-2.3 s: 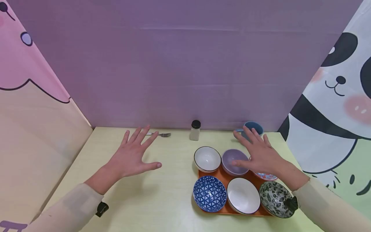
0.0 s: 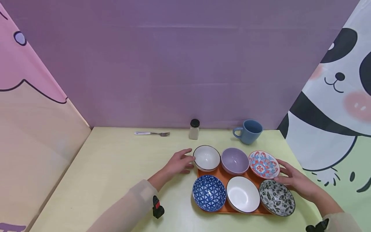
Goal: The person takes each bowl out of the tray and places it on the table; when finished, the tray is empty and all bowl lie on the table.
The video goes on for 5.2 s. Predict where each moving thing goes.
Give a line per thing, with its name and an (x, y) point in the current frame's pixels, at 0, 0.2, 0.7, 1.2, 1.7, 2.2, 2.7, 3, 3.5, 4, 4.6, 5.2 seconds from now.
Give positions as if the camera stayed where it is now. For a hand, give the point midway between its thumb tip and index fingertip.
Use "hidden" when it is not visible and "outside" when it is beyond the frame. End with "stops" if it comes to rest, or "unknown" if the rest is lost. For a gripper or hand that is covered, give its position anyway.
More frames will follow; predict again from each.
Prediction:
small white bowl with dark rim: (206, 159) (206, 159) (206, 158) (207, 158) (205, 156) (198, 152) (181, 154) (174, 157) (170, 159) stops
purple bowl: (235, 161) (235, 161) (235, 161) (235, 161) (233, 161) (229, 161) (223, 161) (217, 161) (214, 161) stops
red and blue floral bowl: (264, 165) (264, 165) (264, 164) (264, 165) (262, 163) (258, 164) (252, 164) (247, 165) (244, 163) stops
left hand: (188, 152) (190, 152) (191, 153) (190, 153) (189, 150) (181, 148) (164, 150) (158, 153) (155, 155) (155, 151) (183, 143) (197, 150)
right hand: (266, 167) (266, 167) (268, 169) (268, 168) (267, 166) (264, 168) (258, 167) (256, 164) (251, 160) (252, 160) (257, 161) (258, 164)

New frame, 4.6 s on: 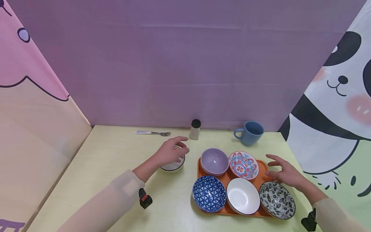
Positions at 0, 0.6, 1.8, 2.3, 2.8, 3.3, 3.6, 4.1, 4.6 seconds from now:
purple bowl: (214, 162) (214, 162) (215, 162) (215, 162) (215, 161) (213, 157) (208, 152) (187, 152) (156, 147)
left hand: (183, 144) (197, 150) (200, 156) (199, 155) (199, 154) (197, 148) (191, 144) (171, 143) (140, 141)

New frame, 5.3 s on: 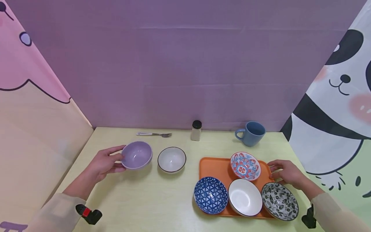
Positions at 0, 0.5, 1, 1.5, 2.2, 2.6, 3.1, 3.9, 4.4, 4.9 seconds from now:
left hand: (121, 152) (122, 156) (122, 157) (123, 160) (135, 137) (171, 136) (205, 145) (222, 156) (225, 159) (228, 162)

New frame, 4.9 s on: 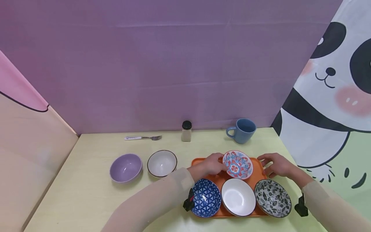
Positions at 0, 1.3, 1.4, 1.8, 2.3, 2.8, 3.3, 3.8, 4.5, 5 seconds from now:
red and blue floral bowl: (238, 165) (230, 163) (230, 162) (227, 161) (218, 156) (195, 148) (166, 147) (131, 150) (94, 160) (87, 168)
left hand: (220, 161) (213, 156) (212, 155) (209, 153) (198, 148) (176, 143) (147, 144) (112, 147) (77, 161) (72, 168)

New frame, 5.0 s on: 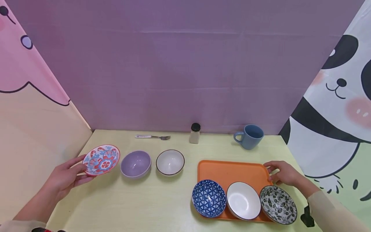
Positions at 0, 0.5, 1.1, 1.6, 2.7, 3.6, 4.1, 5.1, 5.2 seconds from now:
red and blue floral bowl: (101, 160) (99, 166) (99, 170) stops
left hand: (87, 159) (85, 167) (86, 167) (84, 169) (83, 157) (159, 168) (179, 182) (192, 192) (192, 192)

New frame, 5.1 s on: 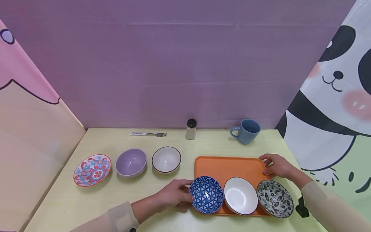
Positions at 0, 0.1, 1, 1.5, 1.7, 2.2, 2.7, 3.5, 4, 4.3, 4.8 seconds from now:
blue geometric patterned bowl: (206, 195) (206, 194) (207, 197) (206, 197) (206, 198) (196, 193) (182, 191) (169, 198) stops
left hand: (189, 189) (189, 189) (189, 190) (189, 189) (188, 189) (178, 183) (164, 182) (152, 190) stops

